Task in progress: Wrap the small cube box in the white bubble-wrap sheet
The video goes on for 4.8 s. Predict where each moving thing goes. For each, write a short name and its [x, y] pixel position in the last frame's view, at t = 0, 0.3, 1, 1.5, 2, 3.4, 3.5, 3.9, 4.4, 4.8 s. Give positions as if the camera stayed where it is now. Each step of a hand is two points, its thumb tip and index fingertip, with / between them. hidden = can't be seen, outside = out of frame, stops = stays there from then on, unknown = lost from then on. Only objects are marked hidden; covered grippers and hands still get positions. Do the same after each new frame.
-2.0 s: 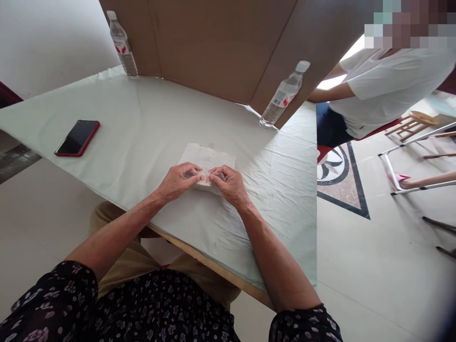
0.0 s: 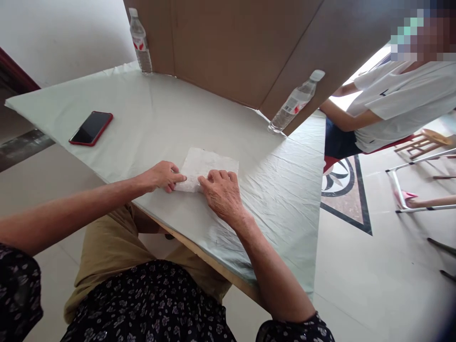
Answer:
white bubble-wrap sheet: [207, 173] [208, 172] [214, 172] [221, 173] [222, 179] [207, 172] [206, 172] [210, 173] stops
left hand: [187, 179]/[180, 174] [189, 180]/[175, 181] [195, 177]/[193, 174] [201, 179]/[205, 177] [208, 182]/[210, 183] [207, 187]/[213, 172] [209, 185]/[209, 178] [208, 186]/[211, 179] [209, 185]/[220, 173] [209, 186]/[215, 183]
right hand: [205, 184]/[202, 184] [204, 184]/[202, 183] [202, 184]/[201, 180] [207, 186]/[204, 181] [233, 190]/[242, 182] [212, 189]/[218, 164] [214, 189]/[216, 163] [222, 177]/[224, 161] [219, 174]/[215, 159] [223, 167]/[230, 158]

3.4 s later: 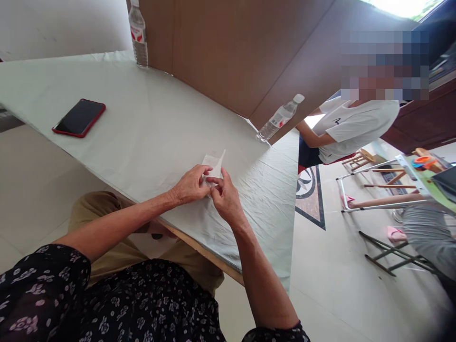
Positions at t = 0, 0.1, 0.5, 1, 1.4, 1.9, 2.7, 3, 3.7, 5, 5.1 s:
small cube box: hidden hidden hidden hidden hidden hidden [206, 189] [204, 193] [209, 184] [206, 176] [205, 175]
white bubble-wrap sheet: [212, 173] [212, 173] [214, 175] [213, 175] [213, 175] [213, 174] [211, 189] [206, 192] [209, 180] [206, 175] [204, 175]
left hand: [207, 187]/[213, 173] [209, 185]/[209, 178] [207, 186]/[210, 180] [208, 185]/[218, 174] [208, 186]/[214, 183] [208, 185]/[215, 184] [206, 186]/[208, 180] [198, 195]/[208, 184] [208, 176]/[201, 178] [206, 172]/[206, 161] [206, 170]/[205, 161]
right hand: [212, 189]/[217, 166] [214, 189]/[216, 165] [221, 178]/[222, 163] [217, 175]/[214, 161] [219, 168]/[225, 160] [213, 163]/[214, 163] [214, 192]/[209, 188] [211, 198]/[204, 188] [214, 177]/[210, 173] [211, 162]/[210, 163] [210, 166]/[208, 167]

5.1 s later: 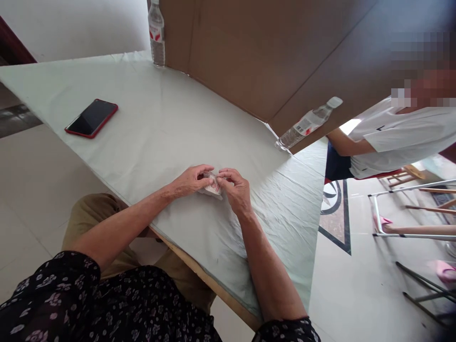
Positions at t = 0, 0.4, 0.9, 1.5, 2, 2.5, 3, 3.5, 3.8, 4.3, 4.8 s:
white bubble-wrap sheet: [212, 185] [210, 185] [212, 184] [210, 186] [209, 182] [211, 182] [211, 183] [213, 181] [212, 181] [222, 178] [218, 179]
left hand: [214, 181]/[214, 169] [211, 177]/[215, 171] [208, 175]/[212, 166] [208, 180]/[211, 177] [192, 163]/[195, 158] [192, 163]/[195, 161] [197, 163]/[201, 161] [210, 185]/[215, 168] [214, 189]/[223, 174] [219, 186]/[222, 157] [212, 172]/[218, 171]
right hand: [219, 177]/[217, 177] [217, 191]/[217, 181] [208, 197]/[224, 167] [209, 191]/[212, 177] [209, 195]/[225, 163] [208, 192]/[217, 168] [208, 193]/[215, 172] [220, 184]/[219, 178] [219, 176]/[215, 179] [238, 144]/[235, 147] [223, 165]/[230, 170]

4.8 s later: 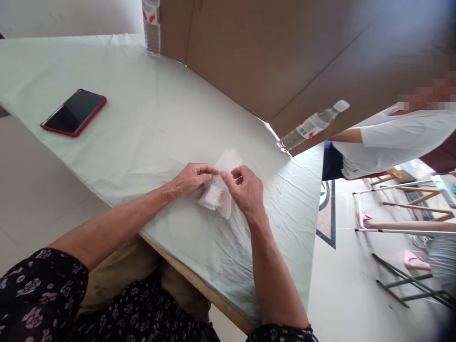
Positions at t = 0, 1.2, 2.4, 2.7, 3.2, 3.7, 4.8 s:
small cube box: [211, 197] [211, 197] [211, 197] [211, 197] [211, 197] [269, 198] [265, 198]
left hand: [214, 178]/[219, 176] [205, 177]/[200, 180] [208, 166]/[209, 160] [206, 172]/[202, 173] [200, 196]/[205, 176] [198, 196]/[205, 172] [206, 191]/[213, 178]
right hand: [225, 170]/[231, 175] [233, 176]/[230, 174] [230, 181]/[230, 171] [221, 219]/[213, 209] [224, 199]/[226, 181] [262, 199]/[271, 188] [214, 210]/[224, 184]

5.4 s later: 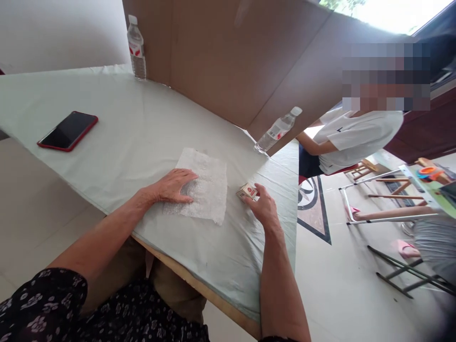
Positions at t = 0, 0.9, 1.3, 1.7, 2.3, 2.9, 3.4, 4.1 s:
small cube box: [248, 192] [202, 183] [202, 182] [201, 183] [200, 183] [197, 191] [198, 192] hidden
white bubble-wrap sheet: [199, 185] [199, 185] [199, 185] [199, 185] [200, 173] [201, 181] stops
left hand: [191, 199]/[198, 178] [190, 199]/[201, 172] [191, 199]/[200, 170] [191, 189]/[200, 171] [196, 188]/[195, 181] [196, 182]/[191, 184] [196, 184]/[192, 185] [187, 181]/[178, 182]
right hand: [243, 194]/[251, 183] [204, 193]/[205, 176] [203, 192]/[205, 174] [202, 209]/[203, 199] [212, 185]/[209, 186] [205, 183]/[206, 187] [225, 182]/[224, 182] [194, 193]/[192, 189]

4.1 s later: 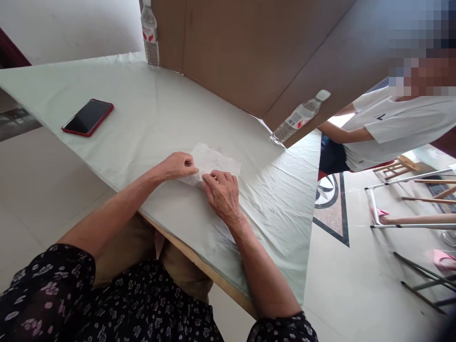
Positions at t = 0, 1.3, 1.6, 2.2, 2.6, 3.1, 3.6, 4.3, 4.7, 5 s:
white bubble-wrap sheet: [213, 168] [219, 172] [223, 175] [222, 170] [218, 165] [216, 167] [216, 172] [217, 173] [217, 169] [215, 173]
left hand: [197, 170]/[189, 171] [205, 178]/[207, 179] [208, 179]/[210, 177] [209, 181]/[209, 183] [208, 181]/[217, 168] [209, 180]/[207, 178] [209, 182]/[217, 169] [210, 182]/[216, 179] [210, 180]/[215, 182] [209, 179]/[208, 164]
right hand: [204, 182]/[202, 179] [220, 180]/[217, 180] [231, 192]/[239, 185] [220, 179]/[236, 159] [210, 180]/[225, 159] [222, 184]/[223, 162] [222, 161]/[218, 165] [217, 160]/[225, 157] [217, 155]/[223, 156] [216, 166]/[217, 166]

